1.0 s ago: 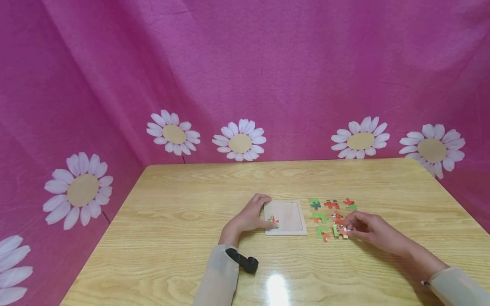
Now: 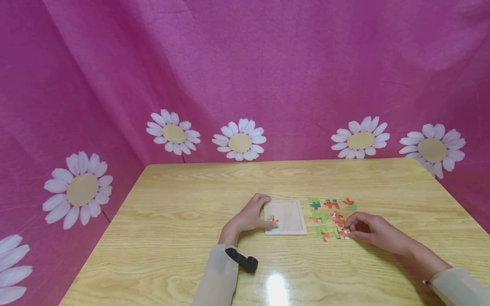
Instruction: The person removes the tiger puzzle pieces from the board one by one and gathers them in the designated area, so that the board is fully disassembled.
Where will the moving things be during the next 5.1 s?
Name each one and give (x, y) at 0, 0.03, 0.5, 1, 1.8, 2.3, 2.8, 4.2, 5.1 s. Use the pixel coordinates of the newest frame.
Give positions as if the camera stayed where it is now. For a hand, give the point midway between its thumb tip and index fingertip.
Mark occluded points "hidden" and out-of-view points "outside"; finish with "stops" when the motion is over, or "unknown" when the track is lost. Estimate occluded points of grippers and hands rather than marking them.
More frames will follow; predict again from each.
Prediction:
mostly green jigsaw piece: (273, 221) (273, 221) (273, 221) (273, 221) (273, 221) (274, 222) (274, 221) (288, 221) (313, 222)
right hand: (344, 227) (344, 227) (332, 224) (308, 220) (279, 215) (276, 217) (277, 216) (289, 213) (313, 215)

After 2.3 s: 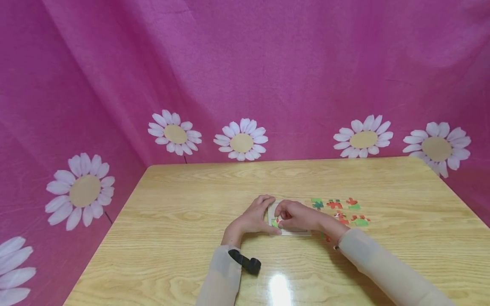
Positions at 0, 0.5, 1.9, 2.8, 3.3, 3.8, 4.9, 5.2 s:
mostly green jigsaw piece: (276, 223) (277, 221) (290, 221) (316, 223) (331, 225) (347, 229) (367, 234) (367, 235)
right hand: (279, 218) (280, 216) (291, 213) (315, 215) (331, 218) (346, 220) (364, 225) (364, 226)

